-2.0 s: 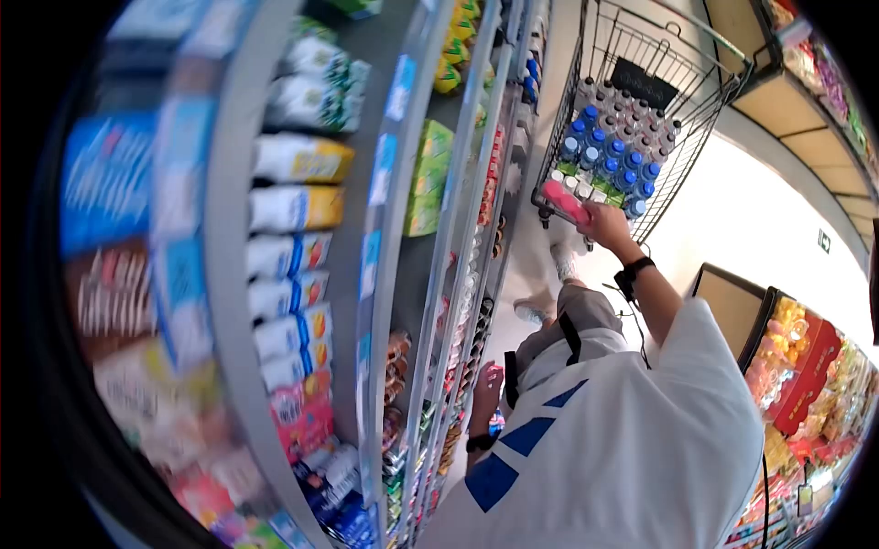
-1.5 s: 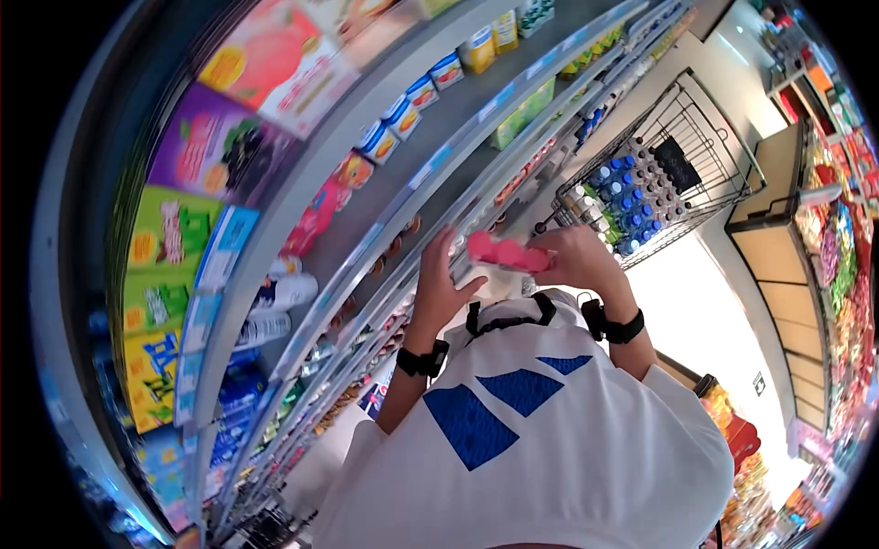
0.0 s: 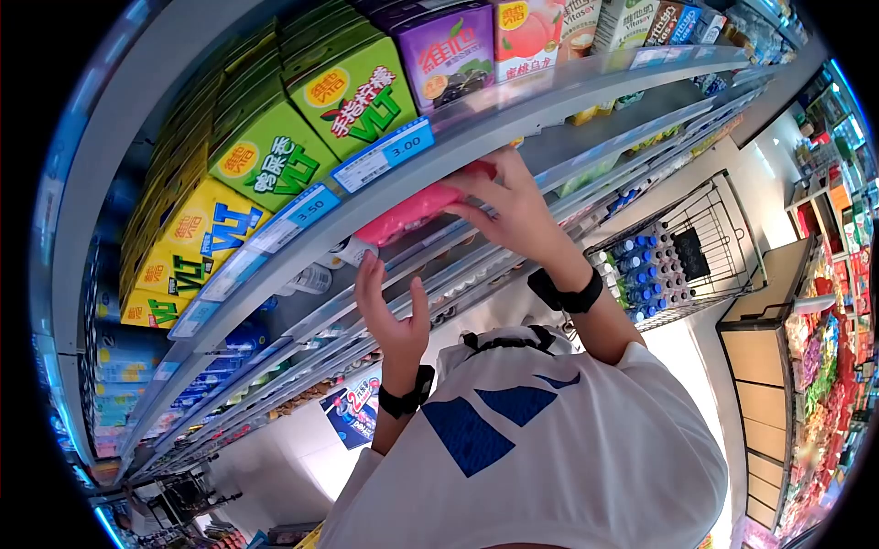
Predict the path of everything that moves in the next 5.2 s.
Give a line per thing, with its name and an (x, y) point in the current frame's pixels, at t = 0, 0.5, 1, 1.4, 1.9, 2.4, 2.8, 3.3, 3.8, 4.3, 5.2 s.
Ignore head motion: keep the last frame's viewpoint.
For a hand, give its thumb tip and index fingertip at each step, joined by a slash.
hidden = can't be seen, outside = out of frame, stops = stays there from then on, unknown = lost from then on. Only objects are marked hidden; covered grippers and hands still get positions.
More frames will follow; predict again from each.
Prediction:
white and blue yogurt bottle: hidden hidden hidden hidden hidden hidden hidden (605, 319) (635, 303) (680, 262) (571, 149)
white and blue yogurt bottle: hidden hidden hidden hidden hidden hidden hidden (602, 304) (627, 285) (613, 293) (538, 301)
left hand: (415, 276)/(380, 256) (415, 308)/(394, 288) (435, 327)/(419, 305) (560, 322)/(556, 298) (625, 354)/(624, 325) (628, 311)/(625, 304) (613, 299)/(607, 296) (613, 307)/(602, 310) (629, 289)/(613, 284) (608, 299)/(592, 308) (531, 311)/(519, 324)
right hand: (455, 215)/(441, 185) (434, 196)/(445, 151) (452, 199)/(468, 148) (593, 284)/(594, 258) (680, 331)/(683, 320) (656, 331)/(657, 326) (606, 320)/(604, 322) (613, 314)/(603, 316) (639, 305)/(627, 314) (687, 279)/(682, 284) (612, 155)/(606, 144)

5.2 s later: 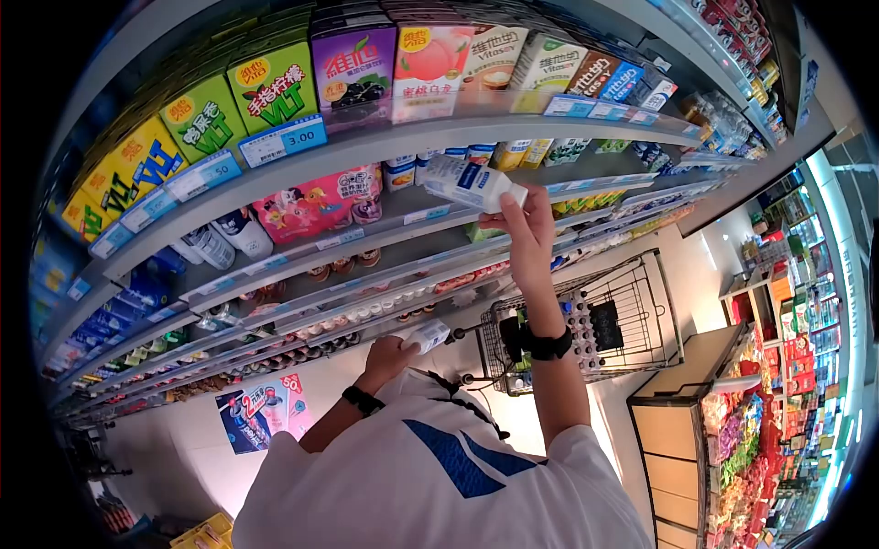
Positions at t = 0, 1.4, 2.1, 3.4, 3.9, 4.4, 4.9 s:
white and blue yogurt bottle: (471, 183) hidden hidden (489, 162) stops
white and blue yogurt bottle: (427, 336) (411, 327) (407, 330) (417, 278) (452, 256) (448, 271) (431, 171)
left hand: (418, 344)/(405, 355) (400, 331)/(384, 330) (401, 333)/(383, 328) (378, 271)/(379, 297) (410, 253)/(418, 268) (470, 272)/(454, 240) (464, 181)/(441, 152)
right hand: (507, 192)/(507, 183) (418, 170)/(425, 151) (409, 171)/(416, 150) (465, 224)/(472, 199) (467, 274)/(441, 269) (439, 311)/(457, 258) (483, 317)/(490, 297)

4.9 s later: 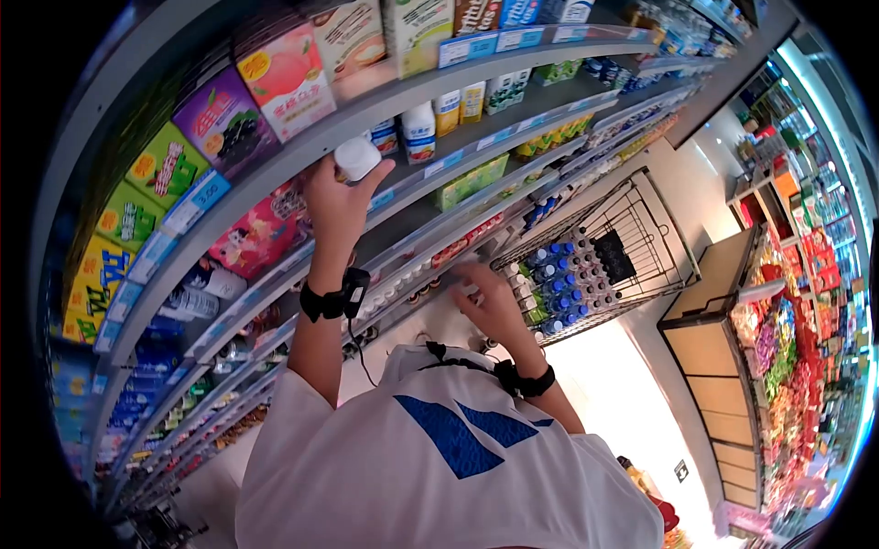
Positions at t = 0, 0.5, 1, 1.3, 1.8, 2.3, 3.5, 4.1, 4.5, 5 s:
white and blue yogurt bottle: hidden hidden hidden hidden hidden hidden (546, 301) (512, 205) (483, 163) (426, 224)
white and green milk carton: hidden hidden hidden hidden hidden hidden (508, 297) (436, 307) (413, 327) (416, 328)
left hand: (386, 163)/(356, 143) (392, 167)/(353, 132) (454, 280)/(456, 254) (470, 312)/(483, 295) (516, 321)/(513, 307) (530, 312)/(522, 308) (501, 297)/(487, 306) (420, 309)/(410, 319) (404, 326)/(393, 336) (409, 329)/(397, 338)
right hand: (455, 290)/(457, 267) (471, 305)/(475, 289) (455, 339)/(467, 318) (476, 330)/(490, 320) (551, 306)/(543, 306) (544, 325)/(531, 330) (550, 302)/(546, 311) (563, 204)/(544, 211) (495, 183)/(474, 193) (446, 243)/(459, 204)

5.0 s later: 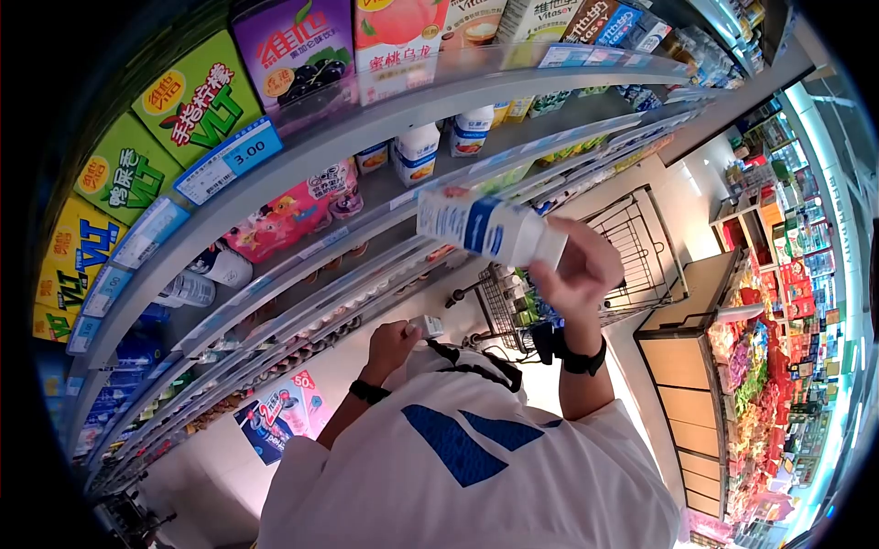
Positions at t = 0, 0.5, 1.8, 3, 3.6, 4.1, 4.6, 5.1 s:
white and blue yogurt bottle: (488, 226) (464, 240) (473, 141) (454, 141) stops
white and green milk carton: (427, 327) (426, 327) (419, 332) (421, 334) (421, 278) (463, 266) (544, 221) (598, 214)
left hand: (420, 327)/(406, 336) (419, 328)/(407, 336) (415, 333)/(403, 342) (418, 334)/(404, 342) (387, 269)/(384, 296) (462, 269)/(458, 244) (555, 240)/(541, 205) (612, 234)/(601, 190)
right hand: (534, 255)/(550, 217) (490, 279)/(492, 256) (474, 124)/(492, 105) (450, 128)/(488, 124) (432, 295)/(428, 254) (470, 279)/(463, 254) (557, 258)/(557, 235) (620, 250)/(621, 233)

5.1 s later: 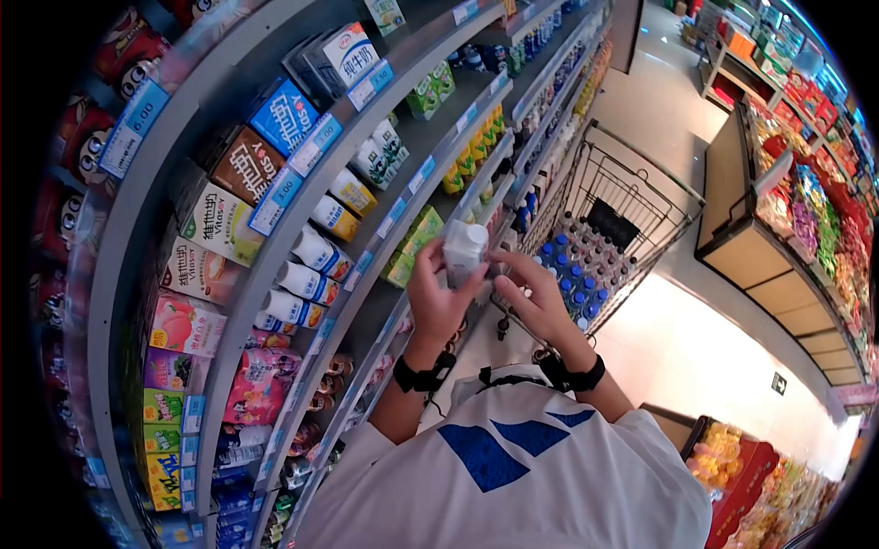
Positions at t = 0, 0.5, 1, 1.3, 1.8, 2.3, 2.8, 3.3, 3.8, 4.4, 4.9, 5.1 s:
white and green milk carton: (464, 253) (387, 155) (377, 165) stops
left hand: (484, 266)/(443, 234) (404, 160)/(371, 140) (390, 171)/(350, 161) (384, 172)/(349, 155) (381, 223)/(355, 208) (304, 304)/(256, 323) (307, 303)/(259, 310) (306, 307)/(262, 311) (449, 371)/(433, 358) (490, 394)/(485, 392) (523, 410)/(516, 409) (527, 420)/(521, 418)
right hand: (498, 279)/(498, 254) (587, 249)/(586, 237) (612, 249)/(609, 238) (604, 248)/(600, 237) (594, 258)/(591, 246) (568, 285)/(567, 270) (542, 322)/(540, 303) (536, 337)/(537, 320) (591, 300)/(593, 288) (591, 294)/(593, 292) (535, 303)/(539, 291) (534, 302)/(539, 294)

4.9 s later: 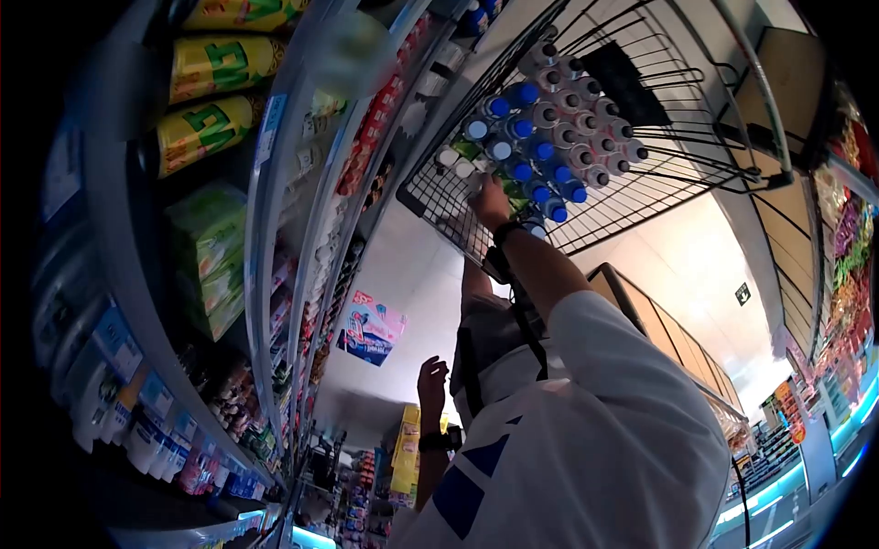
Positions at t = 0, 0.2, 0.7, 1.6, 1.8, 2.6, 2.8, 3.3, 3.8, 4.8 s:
white and green milk carton: (477, 185) (472, 188) (455, 261) outside hidden (70, 379) stops
white and blue yogurt bottle: hidden hidden hidden hidden hidden hidden hidden (444, 161) (455, 170) (337, 532)
left hand: (443, 364)/(437, 353) (448, 370)/(444, 360) (416, 347)/(408, 333) (203, 503)/(179, 505) (168, 451)/(154, 457) (162, 407)/(151, 404) (161, 396)/(150, 396) (172, 399)/(156, 409) (166, 392)/(151, 402) (362, 538)/(318, 505)
right hand: (472, 196)/(480, 173) (472, 187)/(481, 173) (468, 264)/(474, 242) outside unknown

